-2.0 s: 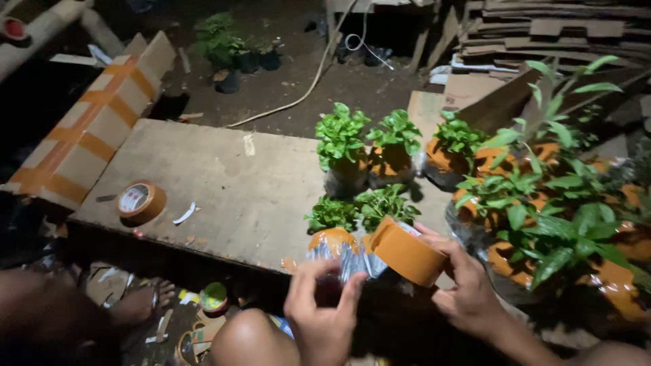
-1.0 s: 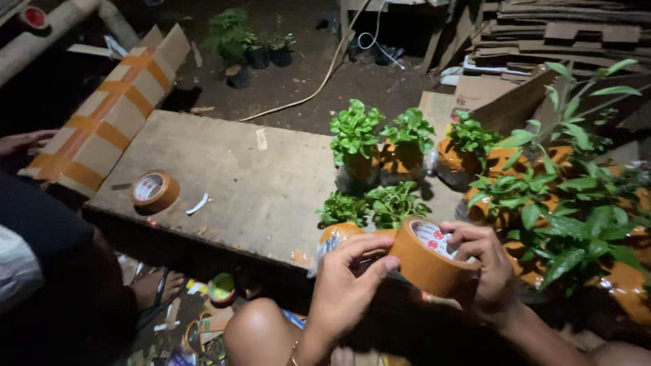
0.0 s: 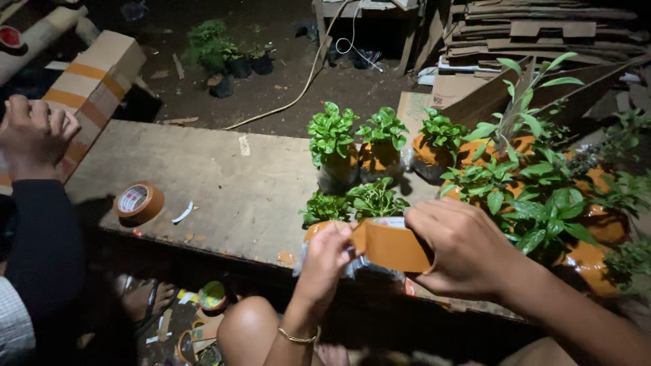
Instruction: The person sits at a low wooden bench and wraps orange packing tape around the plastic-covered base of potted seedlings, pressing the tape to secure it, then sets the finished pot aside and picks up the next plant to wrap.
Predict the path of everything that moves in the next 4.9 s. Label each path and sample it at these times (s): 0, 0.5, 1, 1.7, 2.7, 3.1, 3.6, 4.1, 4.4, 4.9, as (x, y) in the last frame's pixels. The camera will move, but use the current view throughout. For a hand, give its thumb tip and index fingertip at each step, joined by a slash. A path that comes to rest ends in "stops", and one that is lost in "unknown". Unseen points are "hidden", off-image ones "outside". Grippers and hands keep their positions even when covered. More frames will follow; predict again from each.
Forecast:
orange packing tape roll: (399, 244) (387, 247) (367, 217) (343, 232) (348, 248) (414, 251) (414, 260) (421, 294) (440, 301) (421, 294)
pair of small bagged seedlings: (352, 219) (352, 219) (352, 219) (352, 219) (343, 210) (346, 214) (355, 213) (359, 221) (362, 223) (366, 224)
left hand: (346, 230)/(353, 240) (338, 237)/(343, 223) (283, 234)/(289, 234) (299, 244)/(295, 249) (362, 288)/(313, 210) (366, 295)/(327, 212) (367, 304)/(373, 221) (369, 318)/(380, 236) (368, 315)/(379, 239) (367, 318)/(383, 243)
right hand: (410, 267)/(419, 232) (431, 260)/(395, 242) (364, 188)/(379, 203) (330, 217)/(341, 215) (342, 233)/(350, 241) (397, 234)/(403, 237) (401, 241)/(411, 254) (408, 278)/(416, 285) (414, 289)/(435, 299) (403, 286)/(422, 285)

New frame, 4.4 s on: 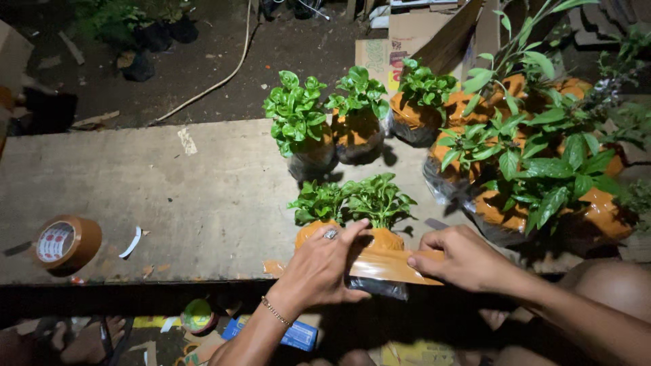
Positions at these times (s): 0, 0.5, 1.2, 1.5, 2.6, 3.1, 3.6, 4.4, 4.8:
orange packing tape roll: (435, 264) (421, 263) (410, 250) (393, 244) (377, 232) (435, 231) (439, 232) (451, 232) (451, 232)
pair of small bagged seedlings: (354, 234) (352, 234) (339, 228) (325, 225) (325, 219) (360, 221) (360, 219) (361, 220) (343, 220)
left hand: (366, 299)/(364, 219) (366, 303)/(368, 222) (338, 282)/(334, 217) (327, 278)/(316, 218) (343, 275)/(306, 206) (354, 286)/(350, 204) (359, 277)/(368, 209) (358, 287)/(333, 206) (338, 277)/(326, 212)
right hand: (408, 260)/(429, 263) (396, 258)/(413, 250) (409, 226)/(423, 238) (388, 220)/(407, 232) (362, 230)/(380, 222) (408, 216)/(437, 224) (407, 218)/(433, 224) (402, 246)/(407, 198) (372, 278)/(337, 214)

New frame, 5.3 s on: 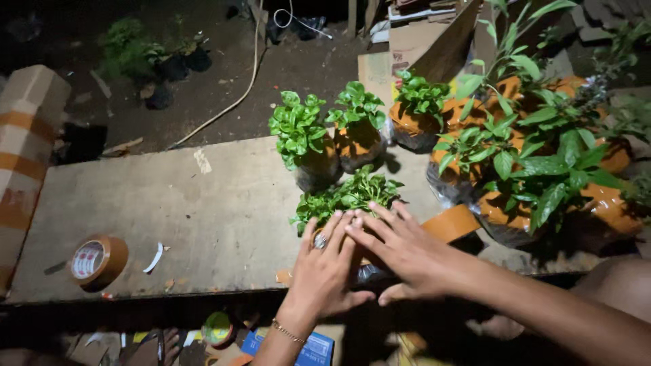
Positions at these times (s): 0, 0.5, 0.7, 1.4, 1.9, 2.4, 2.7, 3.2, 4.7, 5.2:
orange packing tape roll: (452, 226) (436, 232) (440, 228) (349, 237) (330, 239) (331, 244) (334, 243) (331, 256) (271, 273) (295, 273)
pair of small bagged seedlings: (351, 224) (357, 226) (354, 225) (307, 222) (295, 217) (294, 221) (293, 222) (293, 223) (311, 237) (309, 238)
left hand: (367, 292)/(353, 219) (387, 289)/(371, 209) (377, 282)/(364, 215) (317, 263)/(287, 221) (259, 231)/(287, 204) (340, 254)/(281, 247) (330, 254)/(268, 253) (315, 257)/(266, 251) (301, 287)/(267, 219) (301, 293)/(270, 222)
right hand: (383, 293)/(353, 221) (416, 226)/(428, 221) (426, 209)/(438, 213) (347, 215)/(376, 214) (334, 219)/(351, 224) (335, 226)/(351, 231) (341, 224)/(356, 233) (338, 236)/(352, 245) (276, 259)/(310, 242) (294, 240)/(329, 250)

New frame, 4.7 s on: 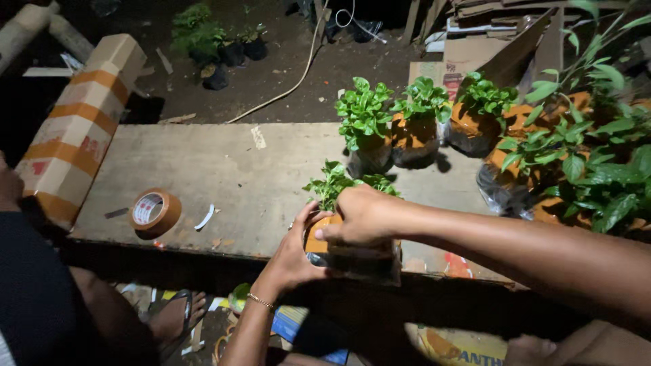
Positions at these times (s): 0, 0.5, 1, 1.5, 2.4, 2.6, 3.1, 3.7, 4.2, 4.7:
orange packing tape roll: (341, 236) (364, 241) (387, 259) (425, 273) (409, 267) (420, 266) (444, 228) (416, 242) (300, 209) (333, 239)
pair of small bagged seedlings: (352, 226) (354, 224) (361, 231) (362, 235) (353, 243) (348, 241) (385, 230) (356, 230) (330, 223) (337, 219)
left hand: (337, 272)/(313, 201) (337, 276)/(321, 202) (364, 298)/(375, 213) (368, 296)/(360, 235) (372, 309)/(391, 240) (361, 305)/(381, 240) (407, 288)/(370, 234) (362, 274)/(326, 237) (296, 185)/(320, 205) (313, 177)/(321, 197)
right hand: (321, 238)/(352, 229) (341, 223)/(371, 239) (377, 244)/(391, 254) (402, 260)/(427, 268) (394, 263)/(412, 256) (407, 262)/(416, 257) (444, 216)/(441, 229) (406, 225)/(414, 234) (292, 210)/(302, 217) (323, 218)/(327, 240)

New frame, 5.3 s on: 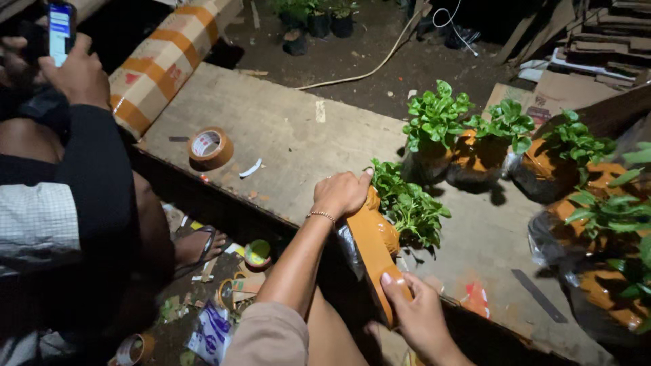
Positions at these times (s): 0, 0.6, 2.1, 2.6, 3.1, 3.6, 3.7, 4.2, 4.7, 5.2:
orange packing tape roll: (395, 297) (380, 290) (389, 306) (396, 308) (392, 309) (392, 322) (386, 323) (335, 317) (247, 253) (259, 256)
pair of small bagged seedlings: (384, 224) (381, 215) (375, 216) (375, 216) (375, 216) (373, 215) (374, 209) (367, 204) (360, 204) (361, 202)
flat metal cutter blade: (538, 296) (538, 296) (511, 283) (412, 256) (424, 258) (501, 278) stops
left hand: (370, 171)/(353, 190) (394, 192)/(344, 163) (394, 294)/(383, 267) (394, 288)/(386, 269) (391, 287)/(384, 273) (397, 296)/(391, 283) (395, 304)/(387, 291) (338, 308)/(334, 287) (252, 267)/(231, 252) (270, 253)/(239, 248)
right hand: (388, 280)/(380, 285) (375, 274)/(376, 290) (521, 290)/(528, 283) (440, 267)/(419, 250) (453, 270)/(442, 254) (362, 253)/(362, 218) (333, 257)/(335, 217) (351, 257)/(329, 252) (338, 250)/(392, 218) (448, 209)/(478, 188)

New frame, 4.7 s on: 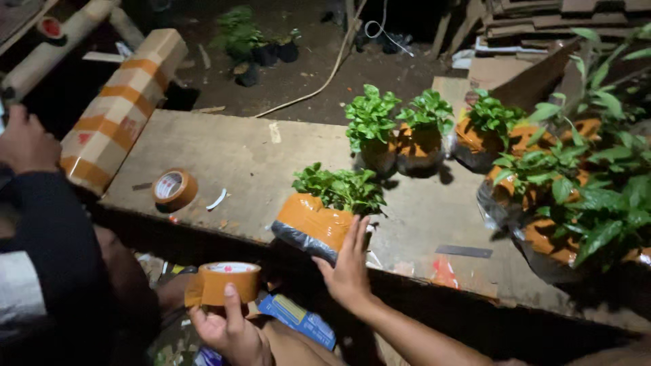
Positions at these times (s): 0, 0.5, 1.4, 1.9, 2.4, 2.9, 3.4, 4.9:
orange packing tape roll: (228, 284) (239, 284) (278, 275) (302, 275) (278, 281) (281, 275) (305, 273) (322, 282)
flat metal cutter blade: (464, 251) (464, 251) (494, 261) (511, 266) (525, 272) (525, 272) hidden hidden
round-leaved bagged seedling: (422, 134) (422, 134) (431, 213) (437, 204) (437, 204) (437, 204) (437, 204) (416, 219)
tall bushy bagged seedling: (373, 130) (373, 130) (373, 130) (373, 130) (382, 130) (392, 114) (500, 234) (510, 231)
left hand: (235, 296)/(211, 286) (250, 279)/(218, 281) (285, 271)/(257, 272) (310, 276)/(281, 268) (285, 277)/(261, 276) (286, 275)/(265, 276) (320, 275)/(290, 267) (330, 284)/(309, 269)
right hand: (317, 261)/(360, 220) (410, 200)/(432, 175) (417, 255)/(465, 209) (462, 282)/(501, 256) (368, 150)/(410, 126) (370, 151)/(401, 127) (465, 280)/(491, 246) (395, 247)/(418, 221)

